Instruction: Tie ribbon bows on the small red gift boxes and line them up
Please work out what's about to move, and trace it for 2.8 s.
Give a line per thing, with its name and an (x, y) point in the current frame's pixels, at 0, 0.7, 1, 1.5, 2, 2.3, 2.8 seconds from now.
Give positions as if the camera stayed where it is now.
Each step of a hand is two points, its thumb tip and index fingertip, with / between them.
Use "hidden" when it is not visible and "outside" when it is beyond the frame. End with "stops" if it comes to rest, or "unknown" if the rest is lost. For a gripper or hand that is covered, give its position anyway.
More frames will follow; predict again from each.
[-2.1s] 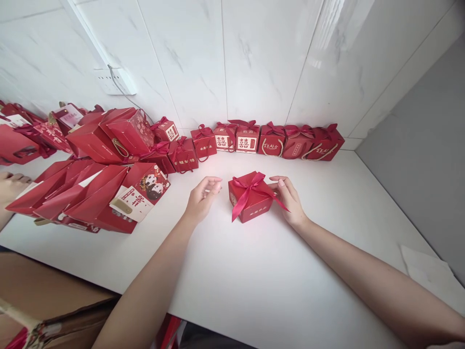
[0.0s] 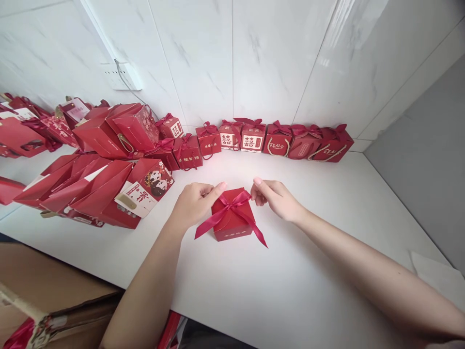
small red gift box with bright satin bow: (232, 214) (235, 216) (238, 216) (241, 212) (243, 214) stops
left hand: (225, 185)/(206, 205) (228, 191)/(221, 203) (230, 196)/(218, 207) (225, 189)/(215, 207) (231, 227)/(219, 235) (228, 230)/(217, 236) (226, 234)/(213, 236)
right hand: (254, 180)/(256, 203) (250, 203)/(259, 215) (256, 210)/(264, 220) (260, 207)/(269, 215) (249, 208)/(243, 206) (252, 211)/(241, 209) (251, 213)/(240, 211)

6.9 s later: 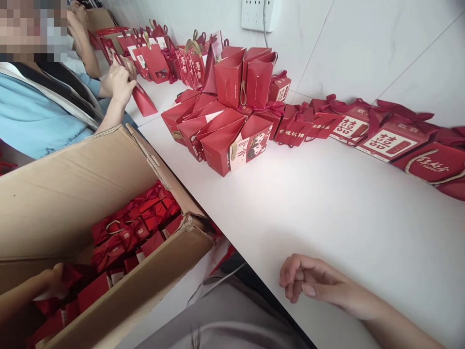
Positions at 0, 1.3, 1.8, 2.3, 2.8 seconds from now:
right hand: (302, 289)/(291, 287) (300, 284)/(288, 282) (299, 283)/(288, 282) stops

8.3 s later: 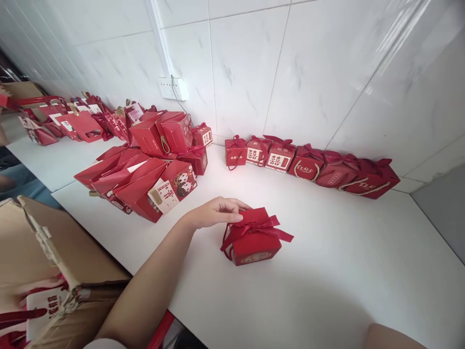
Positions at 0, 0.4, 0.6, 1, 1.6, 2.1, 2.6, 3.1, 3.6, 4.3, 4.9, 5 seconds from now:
small red gift box with dark red bow and cord handle: (252, 238) (253, 231) (248, 234) (252, 242) (252, 241) (252, 238) (247, 224) (247, 220) (249, 224) (250, 227) (252, 231) (252, 231)
left hand: (244, 219)/(229, 224) (241, 220)/(230, 225) (241, 220)/(233, 225) (243, 214)/(246, 225) (245, 214)/(249, 222) (253, 214)/(235, 218) (245, 200)/(232, 210) (253, 210)/(233, 211) (249, 225)/(242, 214) (245, 238)/(238, 227) (245, 205)/(237, 203) (236, 199)/(226, 205)

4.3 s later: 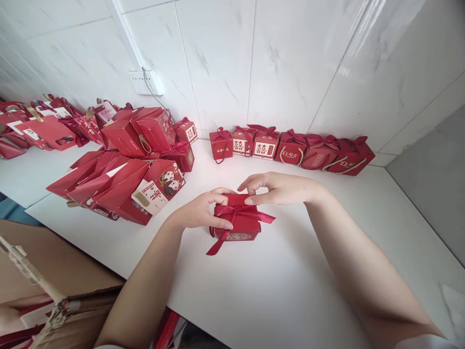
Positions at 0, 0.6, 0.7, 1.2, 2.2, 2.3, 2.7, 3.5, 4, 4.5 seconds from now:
left hand: (233, 229)/(226, 220) (231, 198)/(223, 197) (221, 193)/(213, 200) (222, 235)/(226, 259) (214, 233)/(212, 250) (214, 234)/(210, 251) (213, 236)/(207, 252) (204, 223)/(204, 240) (241, 210)/(241, 211) (229, 206)/(228, 205)
right hand: (249, 204)/(254, 206) (248, 207)/(254, 210) (248, 206)/(253, 211) (245, 204)/(238, 209) (249, 205)/(253, 211) (249, 204)/(251, 211) (249, 205)/(255, 211) (250, 199)/(240, 203) (250, 211)/(247, 212) (252, 209)/(249, 208)

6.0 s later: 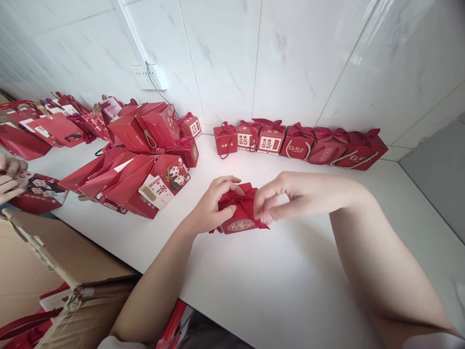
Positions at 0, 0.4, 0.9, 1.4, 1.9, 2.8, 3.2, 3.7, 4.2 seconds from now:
left hand: (234, 207)/(243, 197) (244, 211)/(250, 211) (251, 219)/(256, 218) (241, 214)/(247, 206) (233, 202)/(227, 205) (224, 215)/(207, 220) (223, 216)/(205, 219) (221, 223)/(203, 220) (224, 224)/(217, 233)
right hand: (264, 220)/(261, 222) (254, 194)/(253, 191) (251, 195)/(248, 201) (252, 194)/(247, 199) (256, 202)/(255, 206) (254, 199)/(254, 206) (254, 201)/(262, 205) (255, 202)/(262, 207) (254, 197)/(243, 202)

